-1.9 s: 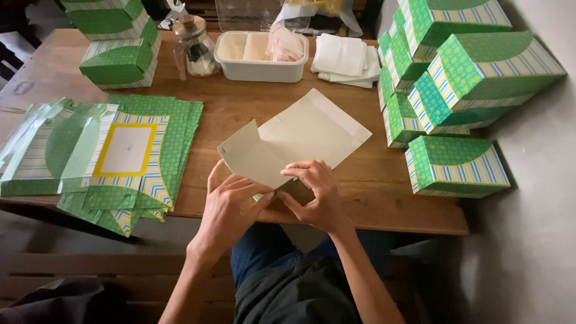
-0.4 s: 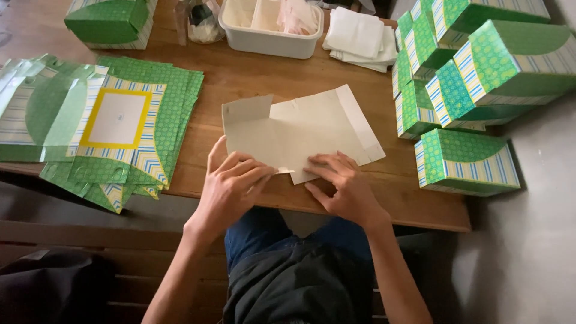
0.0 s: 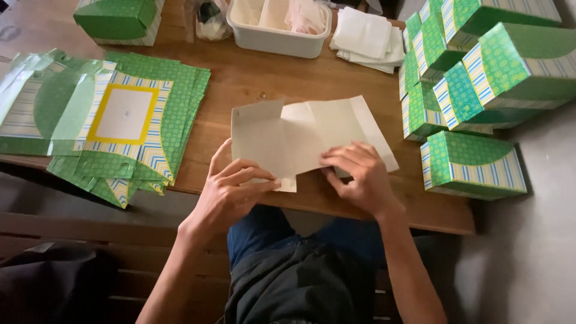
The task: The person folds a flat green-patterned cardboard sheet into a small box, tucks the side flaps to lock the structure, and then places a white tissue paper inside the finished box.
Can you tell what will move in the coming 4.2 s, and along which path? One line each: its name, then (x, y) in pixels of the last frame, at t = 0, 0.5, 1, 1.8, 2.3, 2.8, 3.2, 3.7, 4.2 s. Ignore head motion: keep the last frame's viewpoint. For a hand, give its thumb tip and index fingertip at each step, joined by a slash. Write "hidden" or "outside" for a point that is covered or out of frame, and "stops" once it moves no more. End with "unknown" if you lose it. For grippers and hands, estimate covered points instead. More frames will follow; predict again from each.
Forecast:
green patterned cardboard box: (301, 140) (293, 128) (282, 126) (285, 125) (289, 124) (288, 124) (286, 121) (284, 123) (290, 127)
left hand: (265, 187)/(277, 186) (272, 177)/(276, 169) (284, 175)/(285, 174) (273, 181)/(285, 174) (275, 175)/(284, 172) (280, 171)/(283, 170) (278, 169)/(279, 170) (280, 170)/(279, 161) (280, 173)/(278, 161)
right hand: (323, 171)/(319, 165) (294, 161)/(292, 151) (297, 154)/(288, 151) (303, 158)/(294, 146) (294, 158)/(285, 150) (292, 159)/(284, 152) (288, 162)/(281, 156) (285, 177)/(277, 154) (285, 171)/(276, 154)

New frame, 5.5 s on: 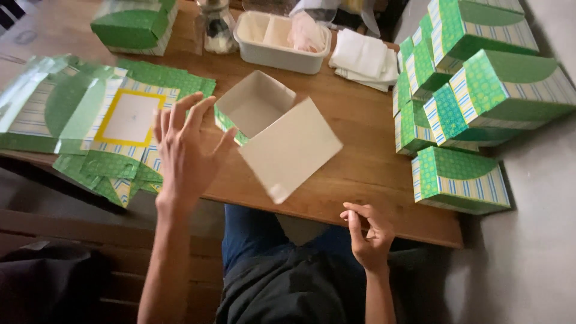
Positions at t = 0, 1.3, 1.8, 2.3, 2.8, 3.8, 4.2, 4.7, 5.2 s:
green patterned cardboard box: (275, 131) (258, 122) (267, 120) (277, 114) (274, 111) (272, 108) (275, 111) (274, 111) (278, 115)
left hand: (237, 131)/(219, 103) (269, 174)/(300, 161) (281, 164)/(278, 159) (271, 144)/(268, 142) (291, 143)/(288, 138) (280, 145)/(292, 140) (284, 140)/(292, 142) (295, 146)/(298, 143) (295, 143)/(298, 140)
right hand: (353, 211)/(345, 205) (309, 142)/(303, 128) (309, 151)/(309, 145) (319, 141)/(321, 141) (316, 153)/(313, 146) (298, 157)/(298, 151) (296, 157)/(295, 154) (303, 157)/(302, 161) (305, 157)/(302, 159)

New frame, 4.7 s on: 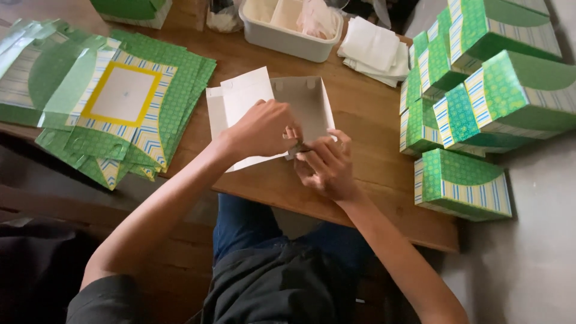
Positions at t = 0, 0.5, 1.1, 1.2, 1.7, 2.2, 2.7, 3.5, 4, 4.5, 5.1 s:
green patterned cardboard box: (275, 103) (278, 108) (280, 109) (280, 109) (280, 109) (278, 109) (277, 110) (279, 109) (316, 146) (314, 147) (330, 108)
left hand: (294, 143)/(297, 139) (294, 139)/(297, 136) (296, 139)/(298, 135) (296, 138)/(298, 136) (296, 143)/(302, 142) (296, 141)/(299, 139) (299, 151)/(301, 145) (292, 150)/(297, 145) (278, 158)/(280, 160) (276, 138)/(271, 98) (319, 78)/(302, 26)
right hand: (301, 155)/(300, 159) (304, 155)/(300, 157) (299, 155)/(299, 154) (300, 153)/(301, 154) (303, 152)/(301, 153) (300, 152)/(298, 151) (299, 150)/(311, 136) (330, 131)/(329, 132) (379, 115)/(380, 107) (366, 125)/(386, 99) (378, 94)/(392, 84)

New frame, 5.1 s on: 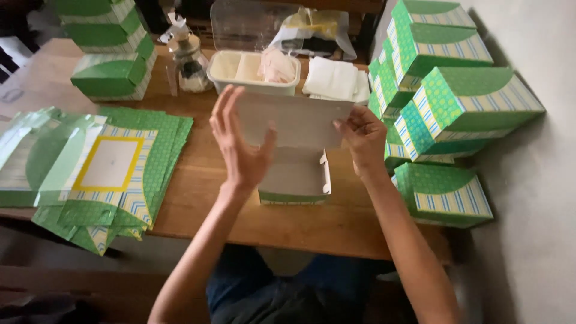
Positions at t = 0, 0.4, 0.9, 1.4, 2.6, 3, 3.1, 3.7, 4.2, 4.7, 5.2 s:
green patterned cardboard box: (292, 146) (281, 147) (272, 145) (269, 145) (270, 150) (267, 154) (266, 153) (265, 160) (261, 163) (261, 161) (261, 158)
left hand: (271, 124)/(242, 86) (350, 149)/(346, 103) (327, 153)/(330, 145) (310, 148)/(299, 149) (305, 156)/(303, 153) (307, 157)/(306, 156) (307, 157)/(305, 157) (304, 165)/(302, 161) stops
right hand: (338, 124)/(348, 113) (334, 132)/(338, 122) (330, 138)/(334, 130) (320, 147)/(328, 142) (318, 150)/(320, 147) (314, 154)/(316, 150) (312, 156)/(315, 151) (307, 161)/(309, 155) (309, 156)/(311, 154) (306, 161)/(310, 158) (303, 164)/(308, 159)

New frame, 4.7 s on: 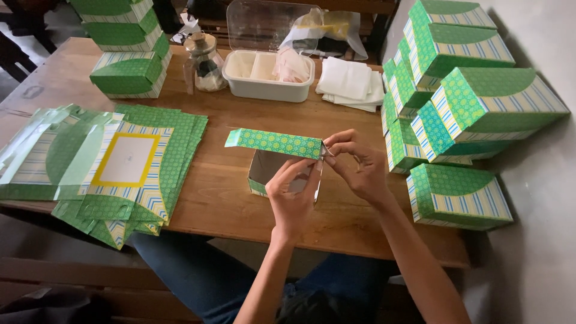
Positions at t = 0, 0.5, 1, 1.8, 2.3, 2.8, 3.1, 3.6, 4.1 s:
left hand: (322, 163)/(319, 158) (320, 165)/(319, 160) (320, 167)/(317, 161) (321, 168)/(316, 165) stops
right hand: (324, 159)/(328, 157) (321, 163)/(326, 158) (322, 159)/(328, 157) (321, 161)/(326, 158) (319, 163)/(324, 162) (317, 164)/(322, 162) (320, 165)/(322, 162) (319, 168)/(319, 163) (311, 174)/(321, 164)

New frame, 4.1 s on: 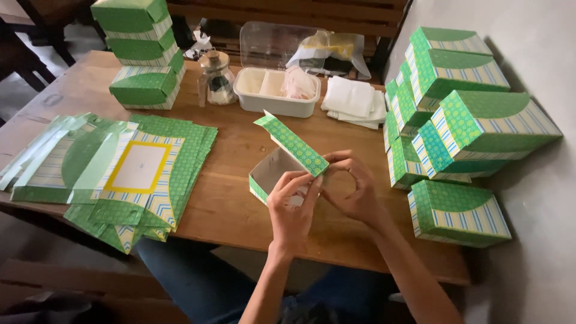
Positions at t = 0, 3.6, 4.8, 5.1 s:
green patterned cardboard box: (286, 162) (307, 170) (326, 167) (330, 165)
left hand: (320, 180)/(318, 179) (469, 186)/(436, 127) (302, 178)/(308, 165) (312, 179)/(311, 168)
right hand: (316, 184)/(325, 176) (351, 156)/(357, 149) (328, 174)/(327, 172) (334, 166)/(338, 164)

